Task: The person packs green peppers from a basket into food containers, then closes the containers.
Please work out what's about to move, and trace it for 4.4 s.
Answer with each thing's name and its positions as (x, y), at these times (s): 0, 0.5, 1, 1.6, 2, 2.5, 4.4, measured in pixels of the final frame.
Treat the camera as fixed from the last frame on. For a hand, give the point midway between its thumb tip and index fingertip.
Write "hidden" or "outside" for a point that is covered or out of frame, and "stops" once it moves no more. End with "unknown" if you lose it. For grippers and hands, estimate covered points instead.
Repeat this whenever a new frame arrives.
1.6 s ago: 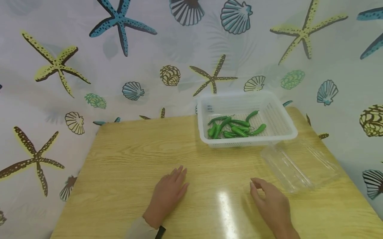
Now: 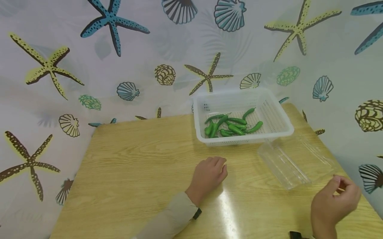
clear plastic clamshell container: (296, 161) (296, 161) (296, 161) (296, 161) (296, 161) (298, 162) (297, 174)
left hand: (224, 162) (237, 163) (247, 160) (269, 157) (271, 158) (266, 161) (264, 189)
right hand: (331, 174) (326, 173) (323, 173) (315, 175) (313, 174) (316, 174) (314, 179)

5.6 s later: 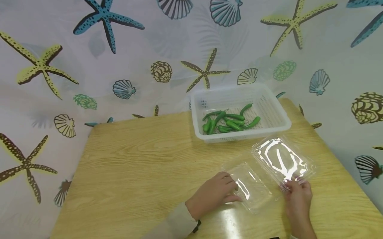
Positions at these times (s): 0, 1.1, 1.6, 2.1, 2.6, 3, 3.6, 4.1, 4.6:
clear plastic clamshell container: (268, 175) (220, 183) (199, 189) (183, 187) (177, 184) (175, 181) (178, 180) stops
left hand: (237, 192) (191, 191) (172, 192) (160, 192) (150, 181) (153, 167) (156, 158) (162, 158) (162, 160)
right hand: (286, 176) (240, 176) (218, 178) (204, 175) (197, 168) (193, 163) (191, 155) (190, 154) (192, 152)

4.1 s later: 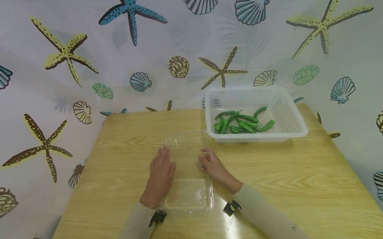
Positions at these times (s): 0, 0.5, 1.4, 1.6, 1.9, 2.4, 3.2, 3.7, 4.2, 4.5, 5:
right hand: (200, 151) (203, 150) (207, 155) (207, 155) (209, 156) (227, 147) (249, 123) (250, 122) (247, 121) (245, 120) (243, 120)

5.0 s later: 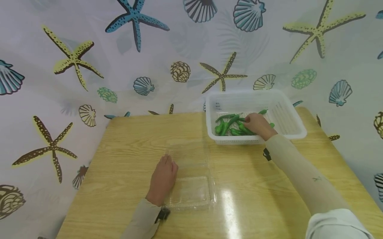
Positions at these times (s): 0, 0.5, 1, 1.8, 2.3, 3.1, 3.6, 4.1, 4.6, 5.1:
green pepper with thin stem: (245, 129) (245, 128) (246, 126) (247, 117) (247, 112) (226, 124) (209, 152) (198, 168) (196, 173) (194, 175)
right hand: (243, 123) (241, 127) (242, 126) (242, 115) (240, 109) (220, 122) (204, 149) (193, 166) (191, 172) (191, 172)

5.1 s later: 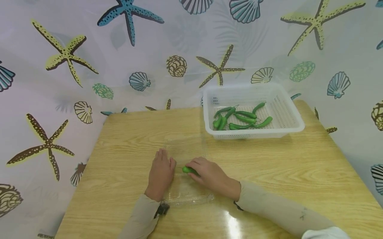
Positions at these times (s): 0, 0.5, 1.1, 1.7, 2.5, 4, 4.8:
green pepper with thin stem: (191, 171) (189, 170) (187, 172) (186, 175) (186, 176) (186, 175) (192, 176)
right hand: (188, 168) (187, 168) (186, 169) (188, 172) (187, 175) (189, 173) (225, 128)

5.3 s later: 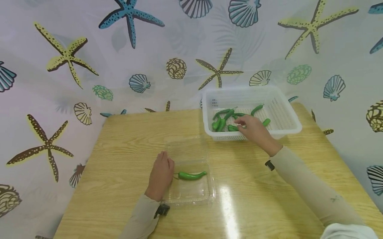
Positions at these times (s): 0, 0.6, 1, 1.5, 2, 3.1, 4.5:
green pepper: (234, 128) (234, 128) (234, 128) (234, 128) (234, 128) (234, 130) (240, 111)
right hand: (235, 125) (234, 123) (234, 124) (234, 125) (230, 126) (234, 128) (237, 112)

